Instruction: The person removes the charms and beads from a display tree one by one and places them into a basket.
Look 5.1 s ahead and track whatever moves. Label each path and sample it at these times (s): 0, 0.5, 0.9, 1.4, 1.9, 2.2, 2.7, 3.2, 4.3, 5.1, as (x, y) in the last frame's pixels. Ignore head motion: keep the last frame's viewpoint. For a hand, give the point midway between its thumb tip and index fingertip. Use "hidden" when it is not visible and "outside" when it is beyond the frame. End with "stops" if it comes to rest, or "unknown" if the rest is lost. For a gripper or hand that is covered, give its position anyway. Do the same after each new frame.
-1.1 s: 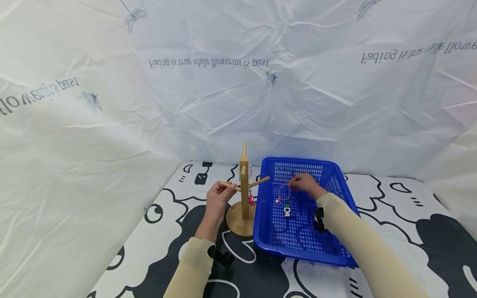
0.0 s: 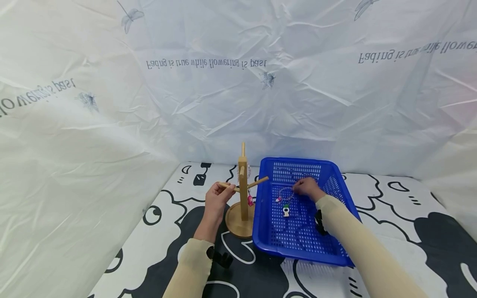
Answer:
left hand: (234, 186) (234, 186) (234, 186) (234, 186) (234, 186) (234, 186) (234, 186) (234, 186) (238, 182) (242, 180)
right hand: (297, 191) (297, 192) (297, 192) (297, 183) (292, 171) (286, 171) (269, 179) (268, 181) (263, 195) (253, 201)

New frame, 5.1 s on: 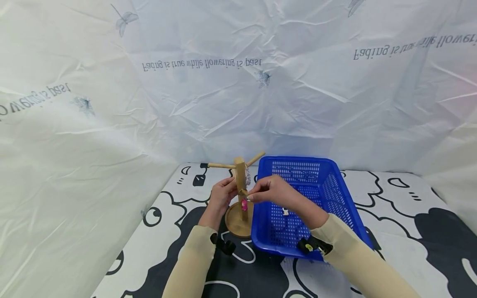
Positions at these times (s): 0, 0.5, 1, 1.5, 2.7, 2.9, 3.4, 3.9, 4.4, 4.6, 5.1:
left hand: (240, 179) (242, 180) (243, 180) (242, 180) (220, 157) (222, 158) (225, 160) stops
right hand: (250, 200) (244, 202) (241, 202) (241, 203) (241, 202) (240, 202) (240, 202) (241, 197) (248, 190) (249, 192) (247, 195)

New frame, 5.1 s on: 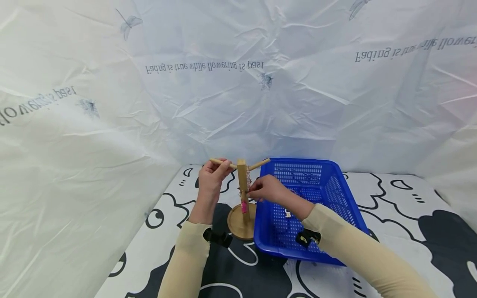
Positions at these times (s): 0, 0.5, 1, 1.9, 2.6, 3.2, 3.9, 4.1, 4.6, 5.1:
bracelet with hot pink charm: (244, 205) (245, 206) (246, 207) (245, 209) (245, 211) (245, 214) (252, 212) (258, 208) (271, 203) (277, 207)
right hand: (249, 197) (251, 196) (250, 198) (248, 197) (249, 200) (249, 202) (256, 199) (262, 196) (276, 192) (282, 197)

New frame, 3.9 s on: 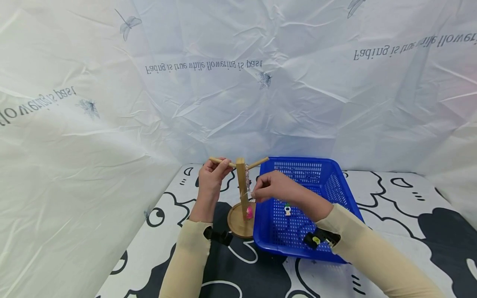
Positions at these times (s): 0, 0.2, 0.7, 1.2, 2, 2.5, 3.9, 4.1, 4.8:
bracelet with hot pink charm: (250, 210) (256, 206) (269, 201) (276, 206) (276, 211) (277, 212) (279, 208) stops
right hand: (255, 197) (261, 194) (275, 191) (281, 195) (285, 204) (285, 203) (292, 197) stops

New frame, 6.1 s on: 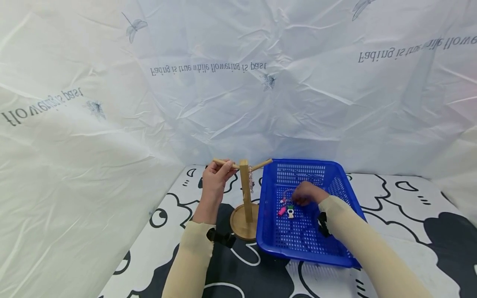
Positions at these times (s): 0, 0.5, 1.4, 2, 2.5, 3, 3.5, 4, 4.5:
left hand: (232, 162) (232, 162) (232, 162) (232, 162) (232, 159) (235, 155) (242, 154) (248, 153) (248, 154)
right hand: (296, 202) (293, 189) (277, 164) (270, 162) (269, 166) (264, 174) (252, 182) (244, 184) (244, 185)

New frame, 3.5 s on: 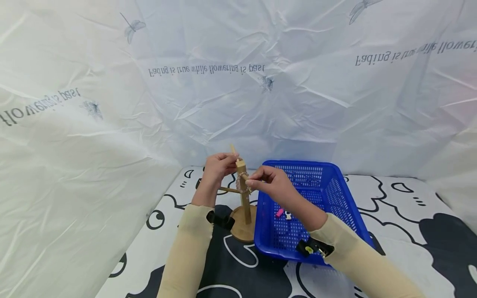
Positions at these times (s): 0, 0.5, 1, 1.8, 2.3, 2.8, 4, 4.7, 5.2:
left hand: (240, 155) (247, 155) (246, 156) (226, 165) (229, 177) (231, 185) stops

